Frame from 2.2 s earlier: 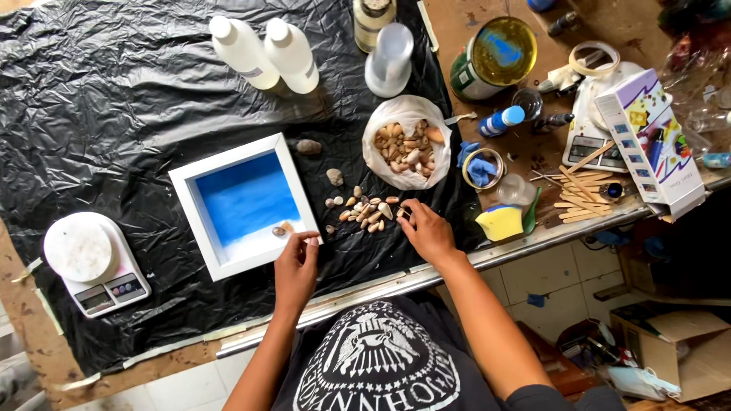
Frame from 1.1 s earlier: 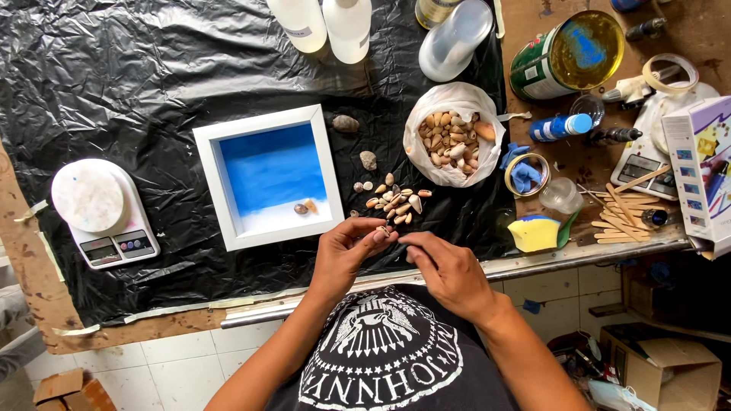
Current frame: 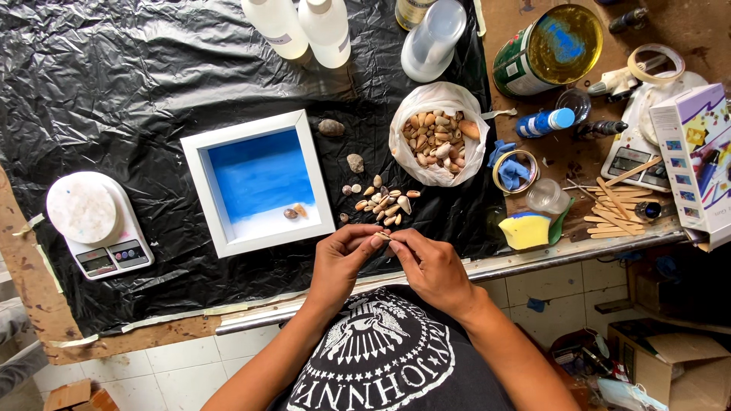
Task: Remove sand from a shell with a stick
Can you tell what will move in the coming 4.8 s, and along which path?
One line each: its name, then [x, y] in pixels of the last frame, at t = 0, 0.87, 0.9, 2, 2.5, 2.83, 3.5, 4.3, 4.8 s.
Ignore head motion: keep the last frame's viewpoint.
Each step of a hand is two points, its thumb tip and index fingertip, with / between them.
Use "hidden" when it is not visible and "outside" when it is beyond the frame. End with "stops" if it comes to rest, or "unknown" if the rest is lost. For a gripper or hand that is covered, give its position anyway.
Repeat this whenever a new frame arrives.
small beige shell: [383, 236] [380, 234] [380, 234] [372, 240] [378, 238] [371, 240] hidden hidden [401, 243]
left hand: [384, 238]/[383, 223] [381, 234]/[382, 223] [380, 234]/[381, 223] [372, 240]/[375, 231] [377, 240]/[378, 227] [377, 241]/[381, 233] [397, 256]/[398, 254] [415, 254]/[411, 270] [404, 251]/[408, 233]
right hand: [393, 243]/[382, 240] [385, 239]/[383, 242] [384, 238]/[381, 243] [383, 243]/[375, 248] [400, 238]/[391, 239] [399, 243]/[396, 248] [405, 258]/[400, 252] [422, 259]/[421, 260] [491, 235]/[473, 223]

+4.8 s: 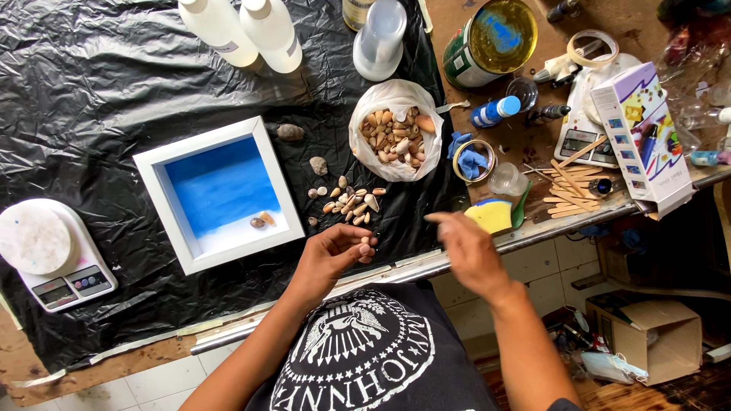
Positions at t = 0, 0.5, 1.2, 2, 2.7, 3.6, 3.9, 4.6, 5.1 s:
small beige shell: [365, 241] [362, 246] [363, 250] [359, 246] [356, 247] [354, 244] [352, 248] hidden hidden
short thin pick: hidden [375, 250] [371, 252] [366, 248] [365, 249] [365, 247] [363, 254] [383, 255] [392, 247]
left hand: [369, 248]/[372, 230] [369, 256]/[366, 239] [367, 259]/[367, 243] [363, 255]/[361, 241] [359, 253]/[358, 238] [357, 250]/[356, 236] [353, 253]/[351, 241] [313, 292]/[304, 284] [335, 247]/[327, 248]
right hand: [451, 224]/[434, 214] [385, 251]/[372, 249] [374, 257]/[366, 254] [372, 255]/[365, 257] [373, 256]/[362, 249] [378, 250]/[368, 244] [371, 257]/[357, 250] [381, 256]/[377, 254] [391, 252]/[388, 248]

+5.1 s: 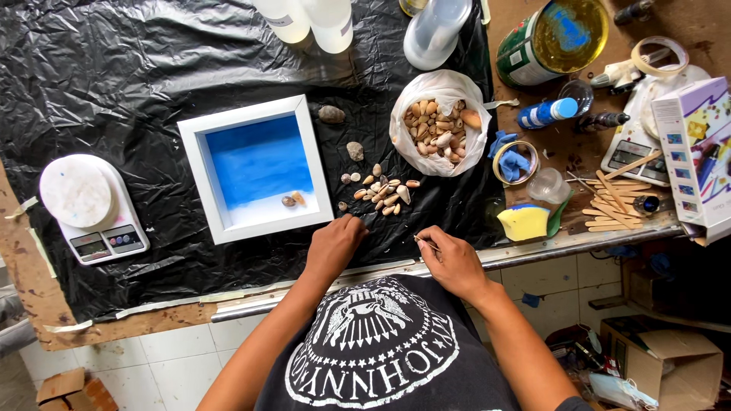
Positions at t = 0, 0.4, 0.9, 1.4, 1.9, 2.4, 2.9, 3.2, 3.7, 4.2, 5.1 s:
small beige shell: hidden hidden hidden hidden [377, 234] [377, 238] [384, 245] [385, 247] [387, 248] [381, 242] [387, 242]
short thin pick: [424, 240] [421, 234] [430, 219] [415, 227] [391, 240] [397, 243] [397, 245] [397, 247] [408, 242] [418, 238] hidden
left hand: [364, 233]/[356, 233] [361, 226]/[365, 217] [358, 218]/[369, 205] [340, 214]/[362, 212] [383, 243]/[388, 220] [384, 246]/[387, 225] [386, 256]/[392, 230] [385, 255]/[395, 232] [388, 255]/[397, 232] [384, 253]/[390, 234] [390, 252]/[395, 243]
right hand: [423, 244]/[419, 240] [420, 239]/[418, 233] [430, 226]/[431, 216] [442, 222]/[443, 208] [402, 241]/[391, 238] [409, 244]/[395, 240] [404, 254]/[403, 242] [406, 257]/[402, 244] [407, 258]/[400, 249] [426, 259]/[421, 246] [418, 267]/[413, 253]

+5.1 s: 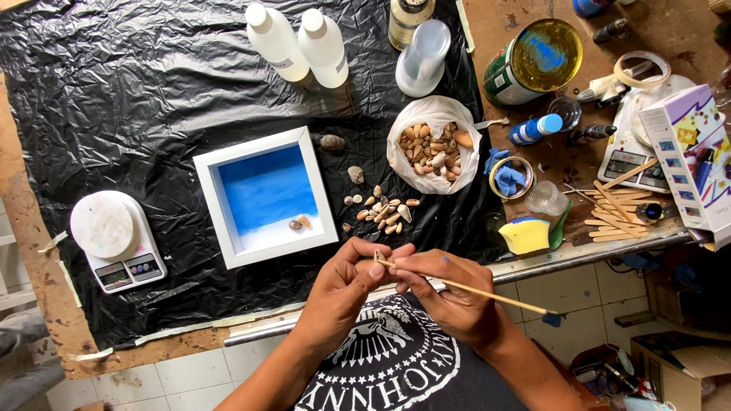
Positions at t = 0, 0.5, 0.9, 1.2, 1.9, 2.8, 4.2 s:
small beige shell: [378, 257] [381, 263] [384, 264] [378, 248] [375, 245] [377, 256] [393, 233]
long wooden skewer: [468, 289] [462, 286] [458, 271] [419, 257] [422, 248] [411, 261] [429, 230]
left hand: [380, 266]/[387, 258] [384, 277]/[385, 266] [382, 265]/[390, 242] [374, 250]/[380, 245] [374, 247]/[380, 234] [374, 254]/[380, 247] [368, 250]/[368, 238]
right hand: [406, 279]/[400, 265] [402, 280]/[396, 272] [404, 273]/[392, 258] [385, 249]/[379, 248] [387, 242]/[381, 241] [386, 251]/[379, 252] [399, 235]/[391, 234]

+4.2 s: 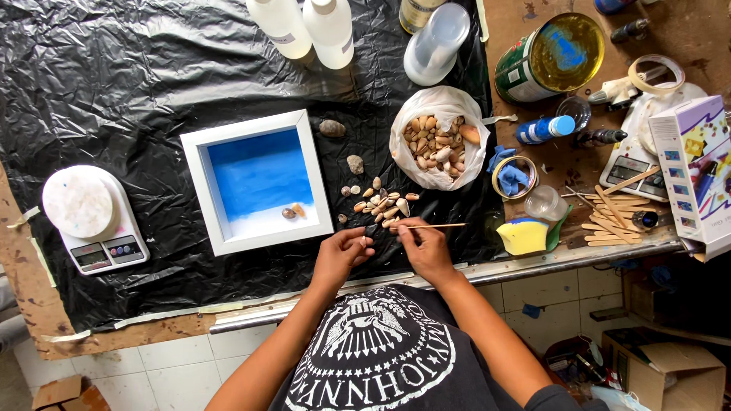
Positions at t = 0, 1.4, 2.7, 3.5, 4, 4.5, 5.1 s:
small beige shell: [393, 227] [367, 166] stops
long wooden skewer: [429, 226] [389, 262] [427, 215] [438, 227] [429, 242] [403, 261] [409, 238]
left hand: [365, 242]/[365, 229] [369, 241]/[381, 235] [379, 246]/[389, 234] [373, 240]/[385, 231] [376, 239]/[379, 233] [373, 247]/[373, 243] [363, 239]/[367, 234]
right hand: [399, 229]/[390, 227] [383, 247]/[372, 241] [398, 227]/[390, 240] [404, 229]/[394, 232] [392, 242]/[380, 238] [378, 252]/[372, 249] [386, 234]/[376, 233]

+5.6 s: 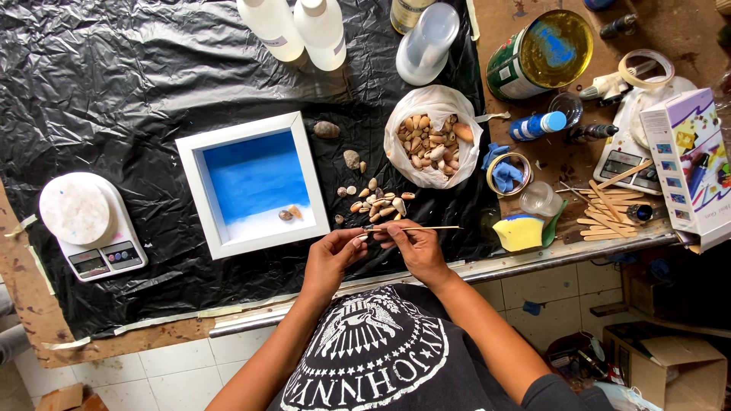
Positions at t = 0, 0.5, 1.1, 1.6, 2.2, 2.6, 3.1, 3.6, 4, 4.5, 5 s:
oval cream shell: [362, 237] [365, 237] [366, 239] [367, 240] [371, 246] [372, 252] [373, 249] [366, 250] [369, 247] [376, 229] [376, 229]
long wooden skewer: [413, 228] [407, 236] [393, 236] [413, 233] [413, 239] [409, 252] [413, 245] [391, 233] [381, 224] [373, 188] [370, 198]
left hand: [360, 241]/[361, 229] [361, 239]/[362, 225] [363, 243]/[366, 230] [363, 243]/[366, 230] [365, 248]/[368, 238] [364, 250]/[368, 244] [365, 248]/[372, 242] [363, 249]/[370, 242] [355, 249]/[363, 244] [320, 260]/[317, 288] [320, 270]/[329, 273]
right hand: [389, 226]/[377, 227] [375, 232]/[368, 231] [369, 237]/[363, 239] [388, 231]/[378, 235] [384, 239]/[374, 243] [375, 257]/[368, 258] [387, 244]/[377, 246] [386, 244]/[372, 241] [374, 237]/[373, 240] [380, 204]/[380, 198] [369, 213]/[372, 205]

